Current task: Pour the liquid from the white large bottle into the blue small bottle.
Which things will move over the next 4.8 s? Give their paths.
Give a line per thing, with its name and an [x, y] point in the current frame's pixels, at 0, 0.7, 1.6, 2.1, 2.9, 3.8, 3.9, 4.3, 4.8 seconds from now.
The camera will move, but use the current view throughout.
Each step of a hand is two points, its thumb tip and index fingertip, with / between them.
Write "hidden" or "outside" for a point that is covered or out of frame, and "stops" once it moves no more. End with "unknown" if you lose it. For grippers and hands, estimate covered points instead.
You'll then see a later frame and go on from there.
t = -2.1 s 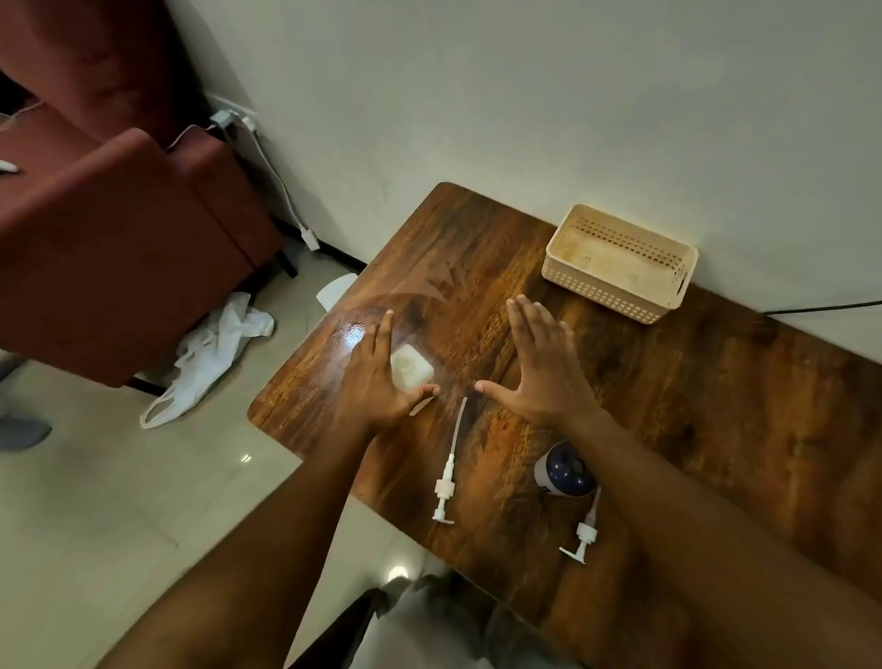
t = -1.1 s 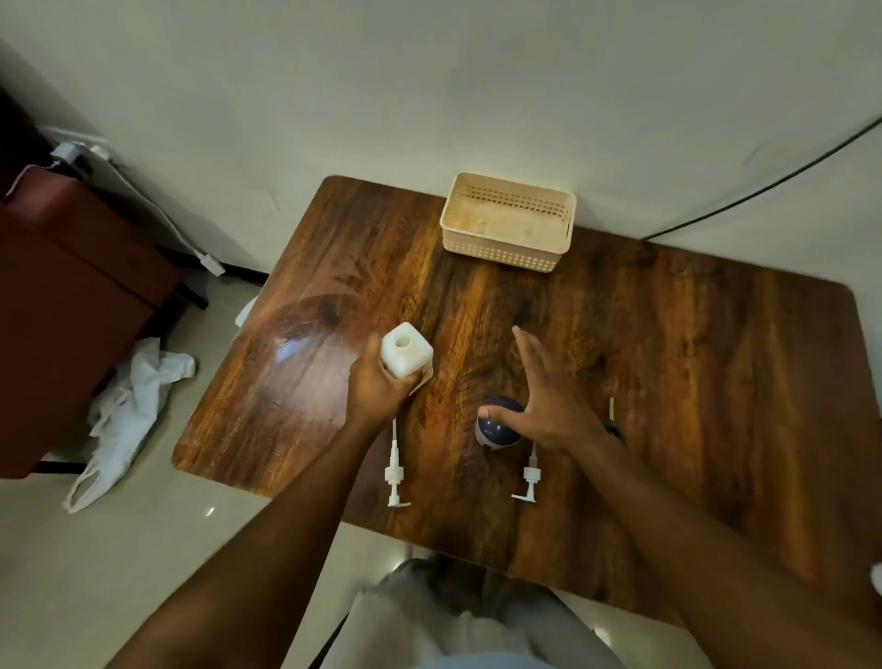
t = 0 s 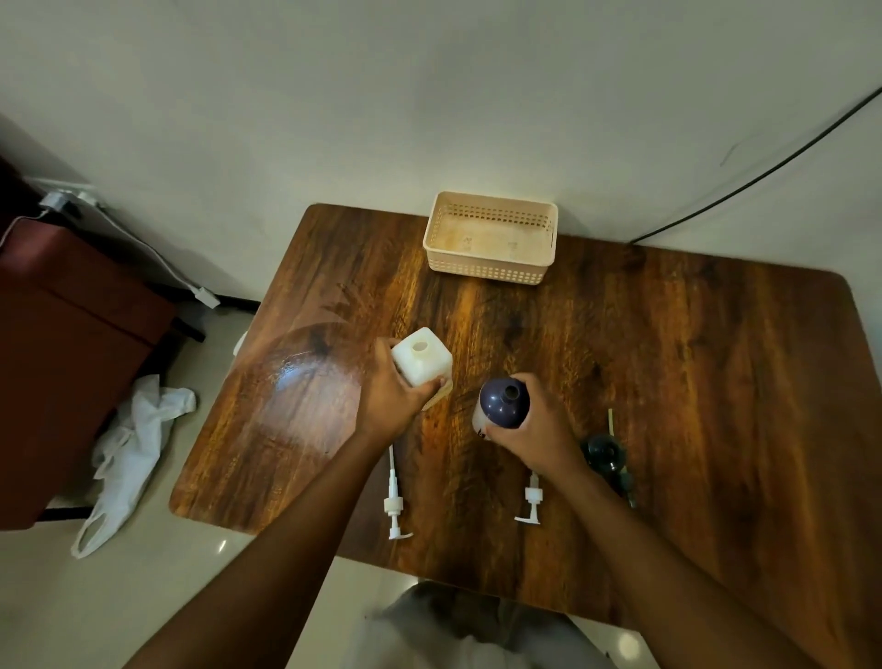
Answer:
large white square bottle: [423, 363] [472, 151] outside outside outside hidden hidden outside outside
small blue bottle with label: [502, 407] [603, 197] outside outside outside outside outside outside outside
left hand: [441, 380]/[403, 348] [485, 163]/[443, 51] outside outside outside unknown
right hand: [481, 428]/[505, 382] [563, 212]/[612, 128] outside outside outside outside outside outside outside

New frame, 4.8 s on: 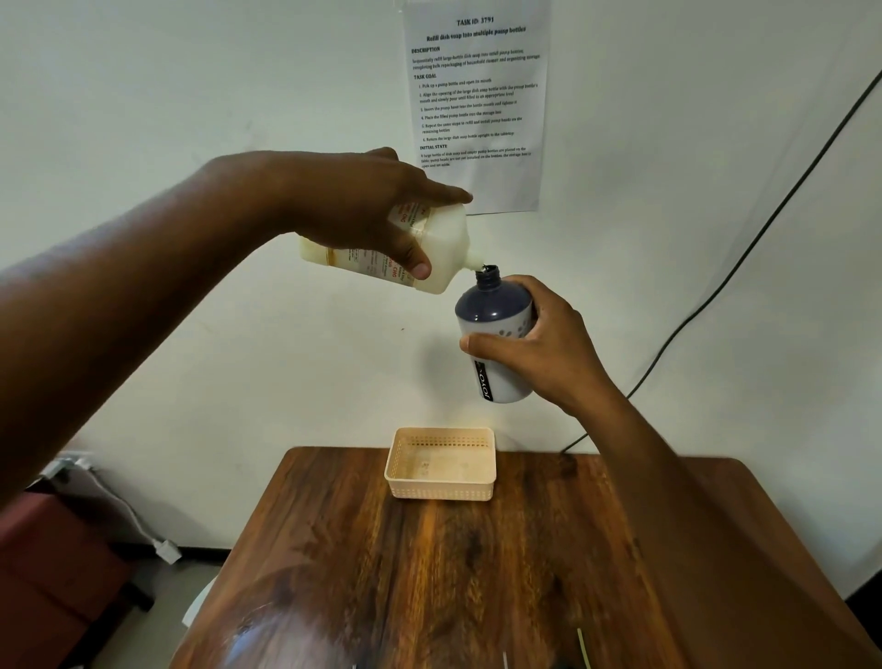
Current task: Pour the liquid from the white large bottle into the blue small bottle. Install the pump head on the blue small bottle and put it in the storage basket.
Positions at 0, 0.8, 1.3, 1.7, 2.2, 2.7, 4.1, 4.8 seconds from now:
large white square bottle: [395, 246] [374, 286] [337, 404] [287, 537] [268, 632] [262, 646] [269, 629] [269, 629]
small blue bottle with label: [498, 337] [469, 325] [429, 390] [381, 475] [343, 516] [345, 510] [559, 532] [525, 431]
white pump head with tube: [506, 661] [506, 661] [506, 661] [506, 661] [506, 661] [506, 661] outside [469, 488]
left hand: [434, 266]/[468, 187] [400, 284]/[399, 213] [345, 405]/[333, 360] [299, 553]/[276, 502] [266, 666]/[250, 611] outside/[242, 628] outside [464, 502]/[473, 484]
right hand: [464, 337]/[492, 288] [435, 325]/[467, 282] [395, 397]/[431, 348] [352, 492]/[386, 432] [317, 536]/[350, 474] [318, 529]/[353, 469] [535, 545]/[563, 494] [498, 442]/[528, 394]

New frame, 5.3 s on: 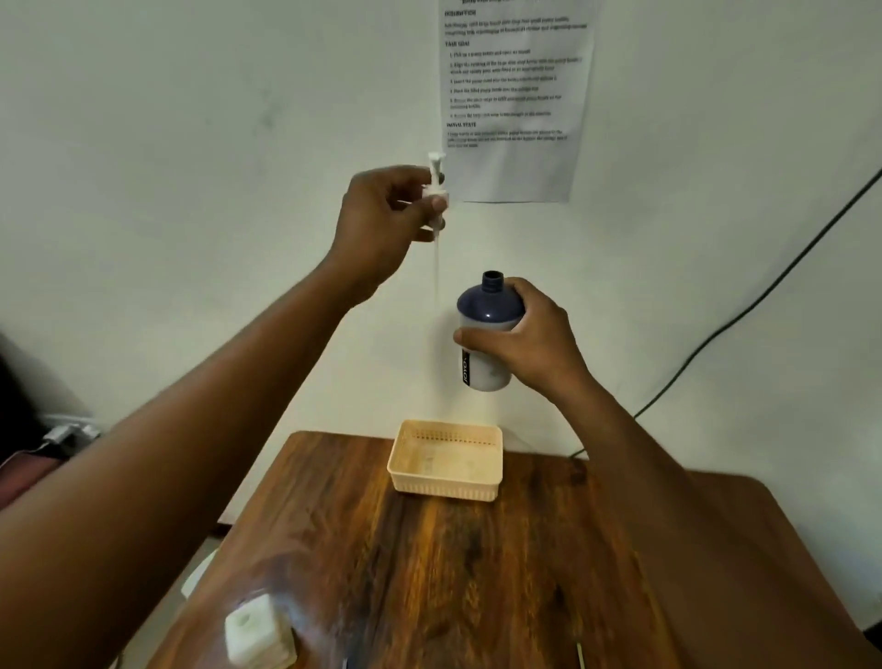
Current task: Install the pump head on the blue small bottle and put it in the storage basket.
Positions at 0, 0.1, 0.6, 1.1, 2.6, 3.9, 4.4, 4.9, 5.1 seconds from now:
small blue bottle with label: [488, 332] [481, 332] [467, 331] [477, 324] [489, 318] [477, 329] [439, 358] [426, 403] [421, 413]
white pump head with tube: [436, 200] [442, 149] [460, 138] [480, 217] [493, 217] [481, 248] [437, 311] [425, 375] [421, 391]
left hand: [436, 205]/[429, 190] [442, 152]/[438, 139] [460, 144]/[458, 128] [479, 223]/[477, 211] [519, 248]/[484, 174] [474, 244]/[462, 211] [399, 346]/[382, 301] [394, 391]/[378, 356] [390, 407]/[376, 374]
right hand: [455, 335]/[487, 289] [446, 333]/[478, 287] [432, 331]/[466, 281] [441, 318]/[474, 278] [452, 304]/[487, 257] [444, 320]/[472, 271] [411, 357]/[436, 319] [403, 407]/[424, 378] [398, 419]/[421, 390]

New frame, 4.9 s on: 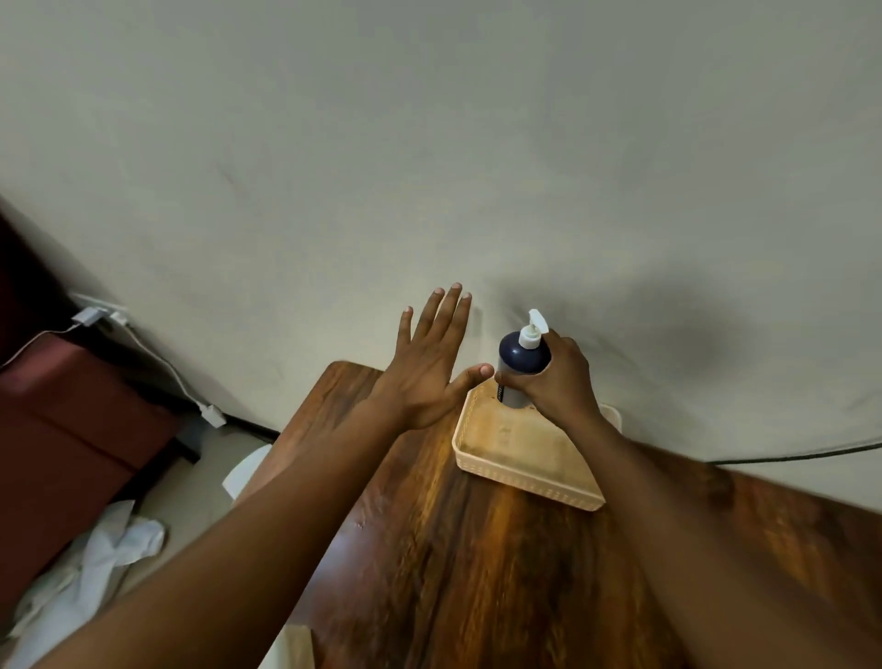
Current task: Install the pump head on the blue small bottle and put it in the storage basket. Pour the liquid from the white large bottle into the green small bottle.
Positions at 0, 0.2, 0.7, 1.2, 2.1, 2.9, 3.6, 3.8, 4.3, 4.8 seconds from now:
large white square bottle: [289, 650] [289, 650] [289, 650] [289, 650] [289, 650] [264, 668] outside outside outside outside
small blue bottle with label: [521, 367] [507, 375] [492, 393] [491, 402] stops
white pump head with tube: [532, 330] [517, 349] [498, 372] stops
left hand: [490, 360]/[466, 293] [477, 377]/[456, 317] [467, 398]/[449, 344] [467, 404]/[448, 344] outside/[217, 608] outside/[235, 643] outside/[573, 658] outside outside outside
right hand: [494, 376]/[529, 333] [479, 385]/[516, 346] [467, 404]/[502, 369] [467, 408]/[523, 369] outside/[494, 531] outside/[464, 580] outside outside outside outside

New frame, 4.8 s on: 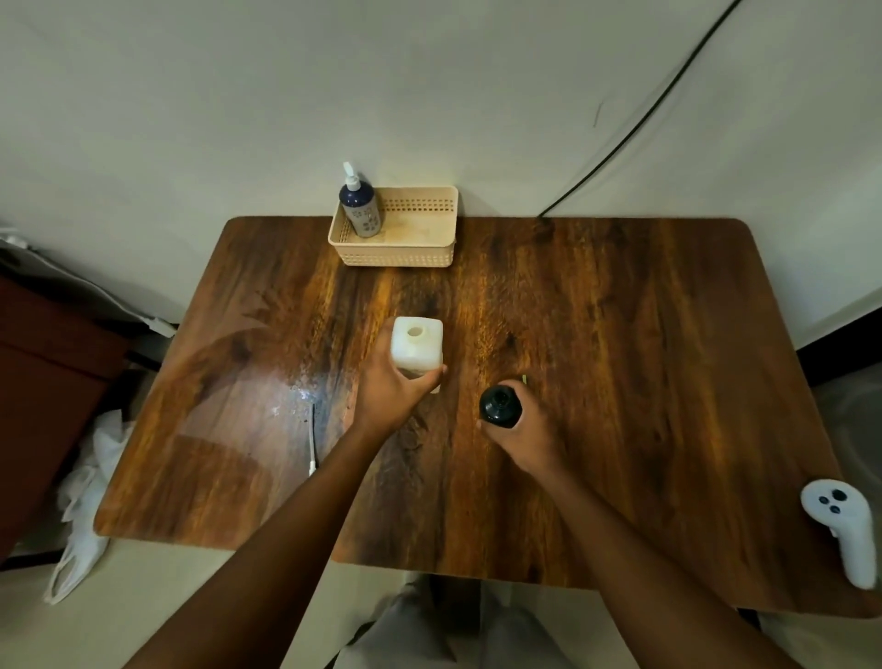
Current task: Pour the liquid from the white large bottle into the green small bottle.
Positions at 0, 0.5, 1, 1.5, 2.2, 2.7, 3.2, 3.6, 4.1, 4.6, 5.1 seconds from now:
large white square bottle: [416, 349] [360, 235] outside outside outside outside outside outside outside outside outside
small dark green bottle: [500, 407] [493, 298] [443, 67] outside outside outside outside outside outside outside outside
left hand: [445, 368]/[406, 322] [392, 255]/[347, 185] outside outside outside outside outside unknown
right hand: [477, 425]/[498, 388] [450, 300]/[482, 250] [360, 11]/outside outside outside outside outside outside outside outside outside

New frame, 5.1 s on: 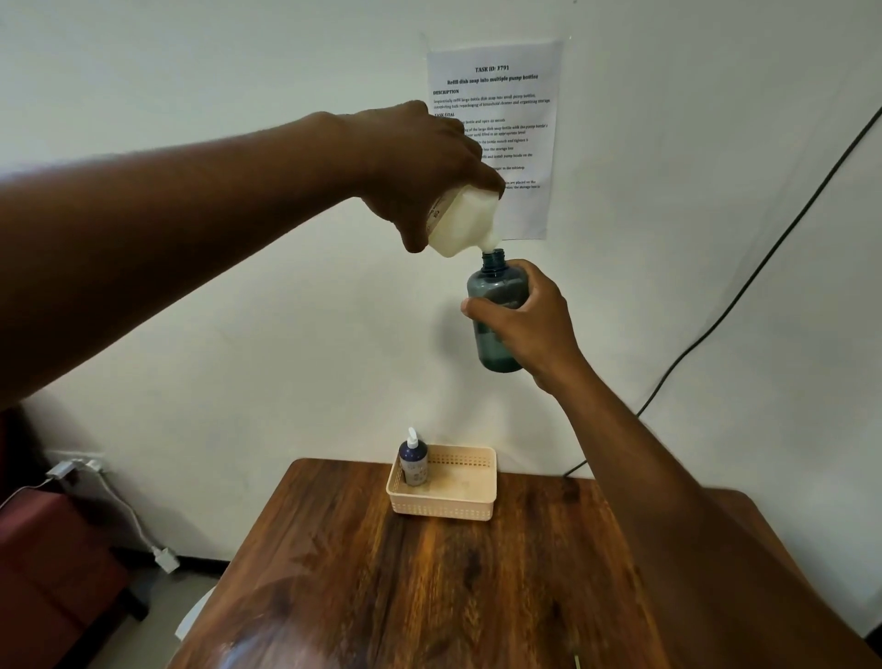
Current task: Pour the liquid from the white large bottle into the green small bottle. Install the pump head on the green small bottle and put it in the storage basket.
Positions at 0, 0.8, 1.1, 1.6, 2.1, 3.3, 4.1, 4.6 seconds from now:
large white square bottle: [462, 218] [474, 209] [478, 207] [468, 216] [359, 350] [286, 610] [280, 618] [280, 618]
small dark green bottle: [498, 312] [501, 310] [501, 309] [501, 308] [433, 371] [330, 508] [480, 501] [667, 574]
left hand: [422, 245]/[499, 190] [432, 231]/[518, 186] [439, 232]/[527, 186] [434, 247]/[503, 181] [381, 376]/[364, 313] [305, 626]/[273, 584] [427, 570]/[407, 518] outside
right hand: [466, 295]/[496, 263] [468, 294]/[496, 260] [467, 293]/[498, 260] [470, 291]/[500, 259] [399, 366]/[427, 337] [304, 518]/[328, 481] [455, 508]/[480, 470] [634, 575]/[661, 539]

